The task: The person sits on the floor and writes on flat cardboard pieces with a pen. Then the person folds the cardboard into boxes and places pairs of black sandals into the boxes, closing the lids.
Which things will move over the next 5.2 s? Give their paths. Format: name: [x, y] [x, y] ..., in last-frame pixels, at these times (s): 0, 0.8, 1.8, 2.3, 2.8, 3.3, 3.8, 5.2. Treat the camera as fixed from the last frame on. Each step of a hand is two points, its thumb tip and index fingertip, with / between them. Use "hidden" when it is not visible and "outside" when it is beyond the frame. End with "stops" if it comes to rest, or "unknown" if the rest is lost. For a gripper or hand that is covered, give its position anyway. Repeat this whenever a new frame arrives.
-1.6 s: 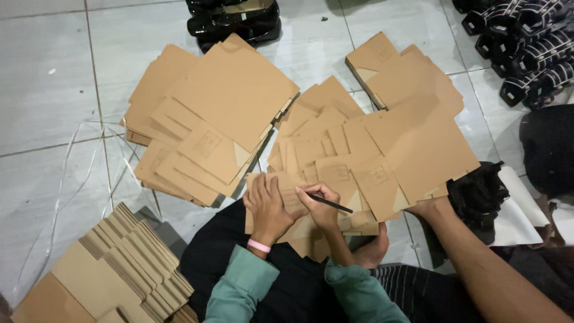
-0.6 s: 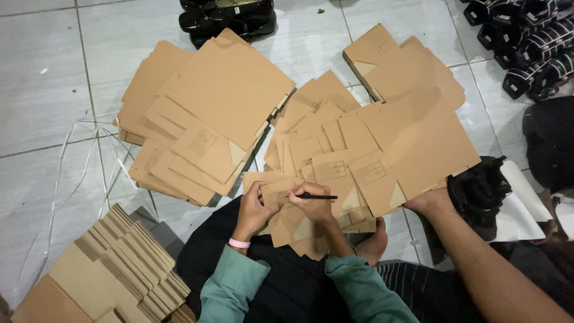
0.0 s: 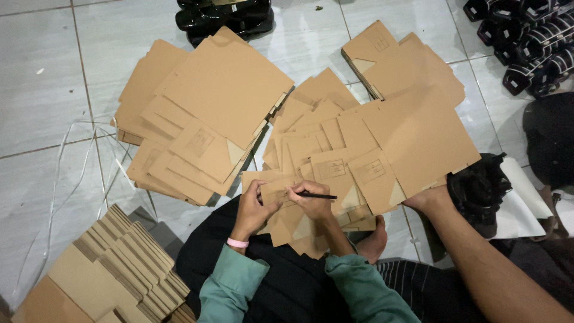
black pen: [315, 196] [313, 195] [319, 192] [315, 192] [357, 166] [395, 144] hidden [375, 165]
bundle of flat cardboard blanks: [408, 151] [408, 151] [408, 151] [408, 151] [386, 155] [352, 148] [360, 189] [421, 84]
stack of flat cardboard blanks: [314, 135] [314, 135] [314, 135] [314, 135] [314, 135] [314, 135] [314, 135] [322, 183]
left hand: [282, 202]/[271, 184] [281, 202]/[269, 183] [279, 201]/[270, 183] [279, 199]/[269, 182] [269, 188]/[259, 174] [309, 161]/[291, 143] [277, 218]/[243, 195] [278, 216]/[253, 208]
right hand: [289, 189]/[294, 192] [288, 195]/[294, 196] [289, 192]/[297, 195] [290, 192]/[297, 194] [429, 135]/[421, 131] [386, 143]/[403, 128] [496, 157]/[433, 152] [366, 163]/[385, 158]

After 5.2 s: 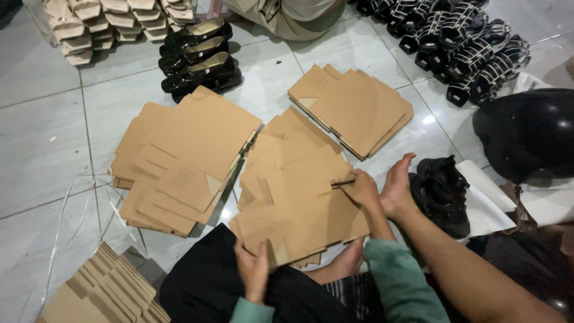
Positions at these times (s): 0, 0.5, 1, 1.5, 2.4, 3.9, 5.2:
black pen: [343, 183] [355, 197] [369, 190] [348, 190] [348, 189] [297, 228] [297, 224]
stack of flat cardboard blanks: [303, 208] [306, 214] [319, 213] [306, 214] [301, 207] [305, 215] [305, 216]
left hand: [264, 240]/[241, 237] [252, 237]/[244, 228] [271, 234]/[254, 229] [252, 237]/[249, 234] [235, 224]/[240, 221] [243, 239]/[246, 215] [242, 236]/[246, 215]
right hand: [335, 182]/[351, 176] [349, 194]/[364, 191] [358, 185]/[372, 183] [338, 188]/[351, 194] [341, 189]/[349, 183] [269, 224]/[275, 228] [273, 223]/[279, 226]

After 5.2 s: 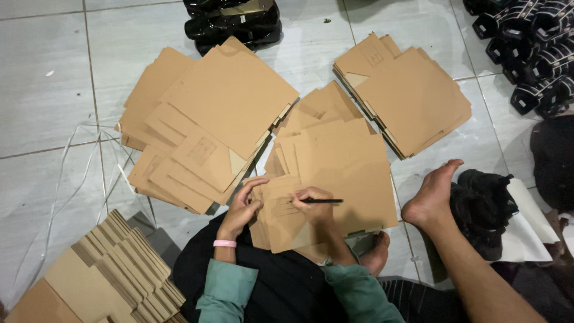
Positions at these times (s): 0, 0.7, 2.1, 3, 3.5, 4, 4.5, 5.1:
black pen: [320, 201] [318, 203] [319, 203] [322, 216] [311, 188] stops
stack of flat cardboard blanks: [326, 190] [328, 186] [327, 188] [336, 187] stops
left hand: [260, 205]/[268, 183] [262, 202]/[274, 185] [268, 202]/[272, 185] [262, 190]/[260, 174] [261, 198]/[266, 181] stops
right hand: [295, 197]/[301, 200] [293, 198]/[299, 203] [293, 200]/[299, 204] [300, 199]/[307, 201] [287, 187]/[294, 192] [289, 189]/[296, 192] [290, 194]/[297, 196] [289, 194]/[297, 196]

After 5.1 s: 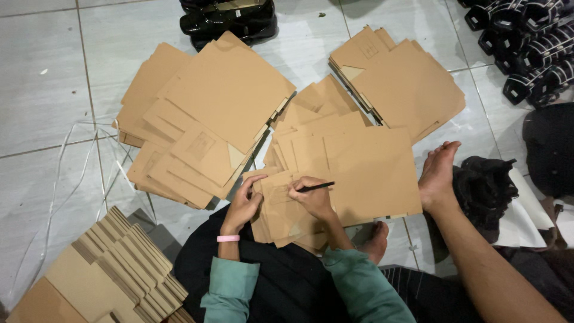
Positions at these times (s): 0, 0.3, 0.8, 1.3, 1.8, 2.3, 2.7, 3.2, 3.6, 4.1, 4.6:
black pen: [314, 187] [313, 187] [318, 188] [313, 185] [305, 195] [311, 185] [305, 182] [306, 181] [305, 182] [303, 181] [307, 180]
left hand: [262, 194]/[265, 177] [261, 195]/[266, 176] [262, 195]/[267, 177] [262, 200]/[265, 177] [274, 194]/[261, 174] [254, 201]/[260, 176] stops
right hand: [290, 190]/[297, 193] [290, 188]/[298, 192] [293, 190]/[298, 193] [292, 189]/[302, 192] [276, 195]/[284, 203] [285, 181]/[292, 187] [280, 181]/[287, 186] [282, 184]/[289, 188] stops

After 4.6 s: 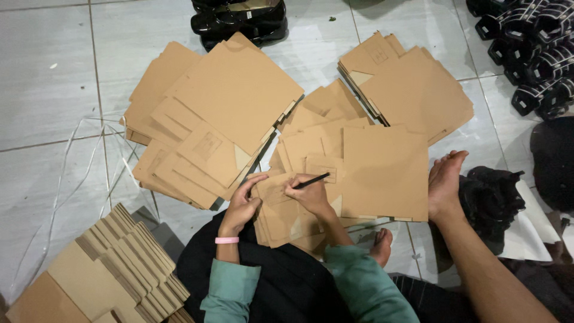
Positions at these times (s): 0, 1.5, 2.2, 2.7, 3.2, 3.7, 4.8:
black pen: [310, 181] [332, 186] [307, 185] stops
left hand: [258, 202]/[266, 178] [268, 198]/[268, 175] [254, 191]/[256, 172] [253, 191]/[256, 169] [254, 188]/[256, 168] [253, 188]/[255, 169] [255, 193]/[255, 171]
right hand: [285, 186]/[291, 190] [304, 184]/[310, 191] [281, 183]/[290, 189] [278, 186]/[287, 188] [282, 186]/[289, 188] [280, 190]/[290, 191] [281, 190]/[290, 192]

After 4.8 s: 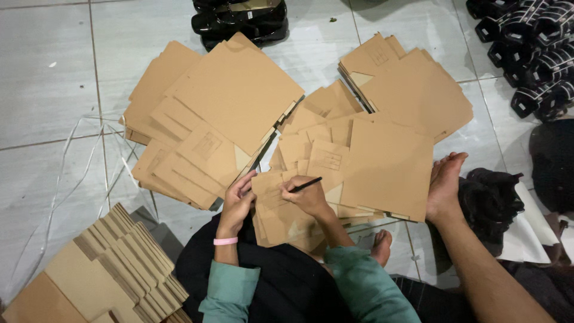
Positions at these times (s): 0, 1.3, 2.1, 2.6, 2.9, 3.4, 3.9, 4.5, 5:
black pen: [304, 185] [325, 182] [305, 187] [305, 186] [306, 189] [304, 189] [303, 189] [304, 187] [331, 173]
left hand: [255, 193]/[255, 171] [277, 189]/[255, 181] [265, 185]/[262, 182] [265, 187]/[261, 184] [264, 187]/[261, 183] [264, 187]/[261, 183] [264, 186]/[261, 182] [264, 186]/[261, 181] [259, 181]/[248, 169]
right hand: [281, 190]/[290, 192] [294, 183]/[302, 192] [284, 191]/[293, 194] [469, 148]/[433, 141] [464, 153]/[429, 143] [462, 154]/[427, 148] [463, 153]/[428, 143] [463, 154]/[425, 146] [467, 151]/[434, 140]

